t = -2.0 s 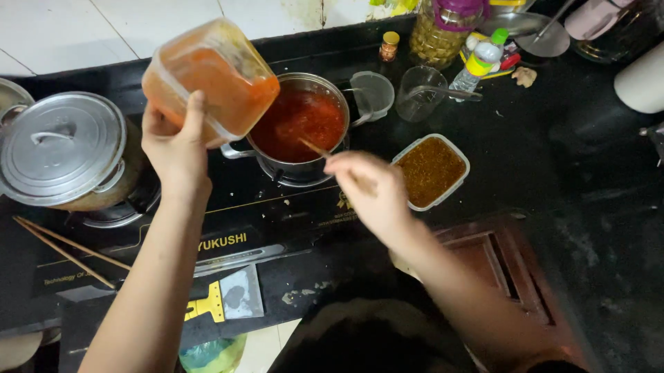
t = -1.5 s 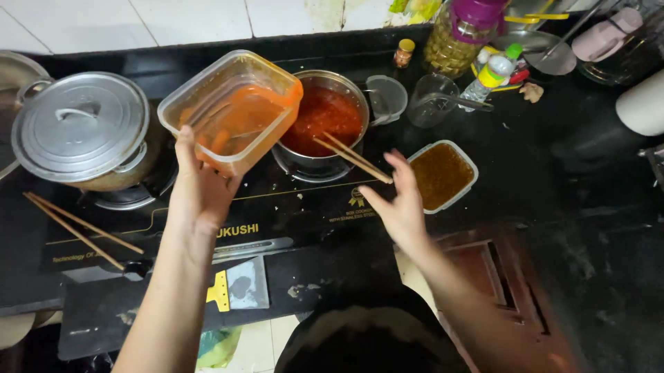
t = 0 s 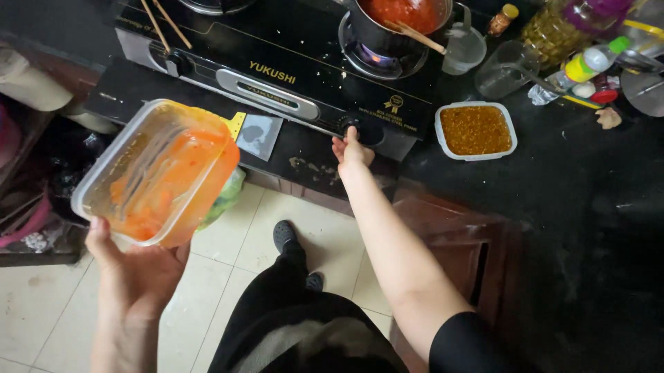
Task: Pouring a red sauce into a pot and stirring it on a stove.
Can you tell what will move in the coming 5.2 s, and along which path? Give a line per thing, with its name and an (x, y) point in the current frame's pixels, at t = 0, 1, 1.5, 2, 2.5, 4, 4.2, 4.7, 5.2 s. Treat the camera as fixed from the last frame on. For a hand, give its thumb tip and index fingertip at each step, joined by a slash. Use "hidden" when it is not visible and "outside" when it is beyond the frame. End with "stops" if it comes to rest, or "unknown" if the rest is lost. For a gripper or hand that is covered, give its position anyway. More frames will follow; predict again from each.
clear rectangular plastic container with red sauce residue: (158, 174) outside outside outside outside outside outside outside outside
pair of wooden chopsticks: (418, 36) (418, 36) (425, 19) (430, 5) outside stops
large metal spoon: (542, 83) (542, 83) (542, 83) (542, 83) (542, 83) outside outside outside outside
left hand: (97, 215)/(147, 190) outside outside outside outside outside outside outside outside
right hand: (351, 127)/(348, 138) (426, 149)/(428, 146) (438, 100)/(470, 84) (432, 104)/(458, 85) (545, 101)/(550, 91) outside outside outside outside

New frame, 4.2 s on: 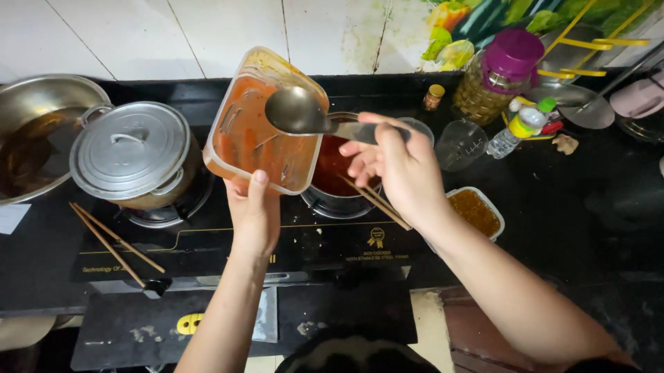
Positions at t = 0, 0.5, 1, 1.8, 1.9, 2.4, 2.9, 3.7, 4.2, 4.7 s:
clear rectangular plastic container with red sauce residue: (266, 122) (271, 121) (276, 129) (284, 122) (289, 125) (294, 123) (300, 113) (304, 96) stops
large metal spoon: (330, 123) (310, 115) (286, 153) (308, 159) (307, 159) (309, 130) (311, 130) (314, 108) (333, 88) (324, 87)
left hand: (263, 174)/(234, 137) (259, 167)/(240, 136) (229, 163)/(242, 134) (228, 147)/(252, 93) (237, 144)/(259, 97) (234, 109)/(268, 100) (248, 117)/(271, 79) (264, 87)/(275, 65) (266, 89)/(273, 71) (261, 82)/(268, 80)
right hand: (386, 123)/(360, 117) (341, 128)/(326, 112) (332, 209)/(314, 169) (359, 214)/(335, 177) (363, 208)/(335, 176) (373, 168)/(349, 157) (363, 159)/(344, 137) (377, 137)/(350, 131) (395, 128)/(372, 125) (392, 123)/(368, 114)

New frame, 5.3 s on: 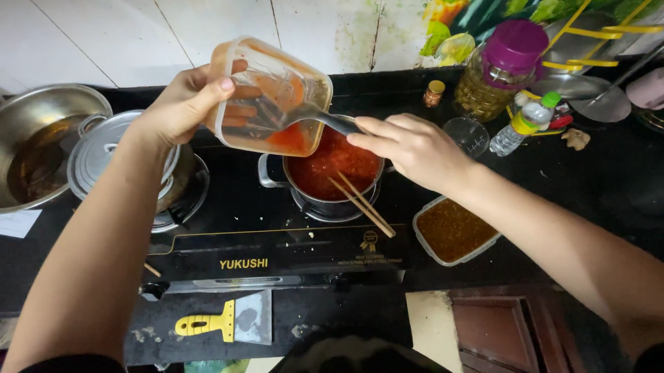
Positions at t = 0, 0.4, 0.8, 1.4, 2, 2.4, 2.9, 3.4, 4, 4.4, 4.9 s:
clear rectangular plastic container with red sauce residue: (272, 96) (275, 93) (277, 92) (279, 89) (276, 97) (277, 88) (280, 92) (285, 104) (297, 105) (302, 105) (284, 101)
large metal spoon: (316, 114) (324, 113) (325, 111) (313, 98) (319, 95) (331, 81) (322, 86) (332, 92) (333, 122) (339, 124) (360, 130)
left hand: (236, 82)/(245, 66) (245, 83)/(249, 77) (255, 81)/(243, 76) (268, 66)/(257, 79) (263, 80)/(248, 86) (267, 76)/(256, 87) (276, 90)/(266, 83) (283, 108)/(271, 83) (296, 118)/(281, 80) (305, 126)/(280, 63) (284, 125)/(263, 66)
right hand: (377, 138)/(354, 138) (385, 142)/(360, 135) (385, 147)/(354, 136) (363, 137)/(340, 121) (375, 132)/(350, 119) (362, 131)/(356, 106) (361, 150)/(341, 112) (384, 131)/(356, 113) (384, 154)/(355, 140) (386, 162)/(359, 143) (410, 171)/(387, 150)

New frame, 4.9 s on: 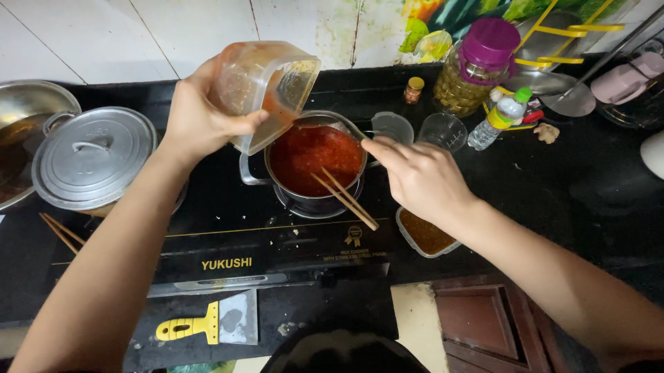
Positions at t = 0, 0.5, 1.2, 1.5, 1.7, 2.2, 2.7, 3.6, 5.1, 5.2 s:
clear rectangular plastic container with red sauce residue: (265, 93) (277, 104) (275, 96) (254, 84) (254, 94) (249, 110) (274, 107) (186, 172) (561, 254) (546, 244)
large metal spoon: (342, 123) (312, 118) (313, 115) (341, 126) (359, 125) (367, 162) (365, 138) (362, 163) outside outside
left hand: (265, 118)/(241, 57) (272, 117)/(259, 81) (277, 108)/(256, 69) (263, 103)/(231, 51) (261, 108)/(232, 64) (255, 125)/(228, 90) (277, 132)/(244, 93) (141, 198)/(155, 183) (519, 265)/(522, 273) (520, 262)/(517, 274)
right hand: (392, 164)/(369, 143) (360, 149)/(334, 134) (357, 145)/(330, 128) (387, 156)/(360, 138) (396, 156)/(378, 138) (404, 212)/(398, 190) (394, 171)/(387, 154) (394, 210)/(388, 191) outside outside

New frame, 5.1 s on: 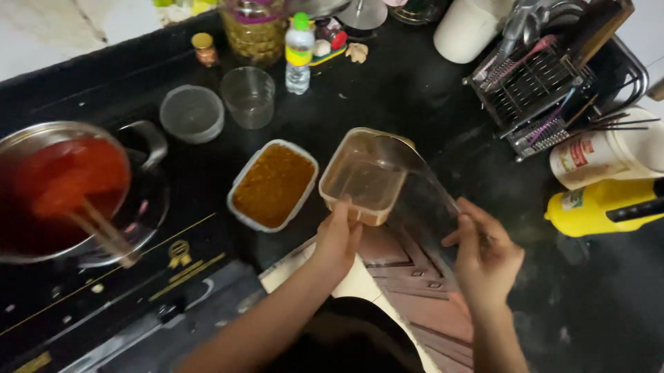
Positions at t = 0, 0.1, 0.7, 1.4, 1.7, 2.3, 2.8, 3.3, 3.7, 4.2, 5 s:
clear rectangular plastic container with red sauce residue: (365, 176) (365, 167) (352, 137) stops
pair of wooden chopsticks: (103, 232) (103, 232) (103, 232) (103, 232) (103, 232) (48, 218) (1, 229) (0, 223) (20, 205) (4, 215) (33, 200)
large metal spoon: (423, 171) (428, 162) (402, 141) (358, 158) (326, 168) stops
left hand: (344, 200)/(354, 204) (356, 191)/(361, 202) (361, 191)/(364, 195) (186, 314)/(201, 298) (40, 335)/(16, 319) (59, 335)/outside (61, 337)/outside (63, 333)/outside (58, 336)/outside (63, 335)/outside (62, 336)/outside
right hand: (464, 219)/(463, 205) (469, 204)/(470, 191) (452, 160)/(440, 155) (363, 203)/(353, 166) (156, 262)/(137, 216) (3, 242)/outside outside outside outside outside outside

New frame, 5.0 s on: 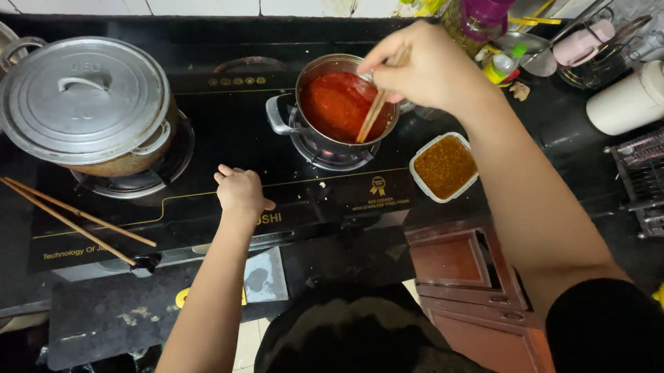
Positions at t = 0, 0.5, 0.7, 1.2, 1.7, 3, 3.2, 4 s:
pair of wooden chopsticks: (381, 97) (382, 105) (376, 105) (380, 107) (359, 121) (350, 90) (356, 103) (366, 114)
right hand: (375, 74)/(364, 70) (378, 96)/(363, 91) (370, 97)/(357, 91) (377, 96)/(362, 93) (349, 108)/(339, 107) (352, 73)/(340, 78) (359, 94)/(343, 96) (372, 95)/(364, 84)

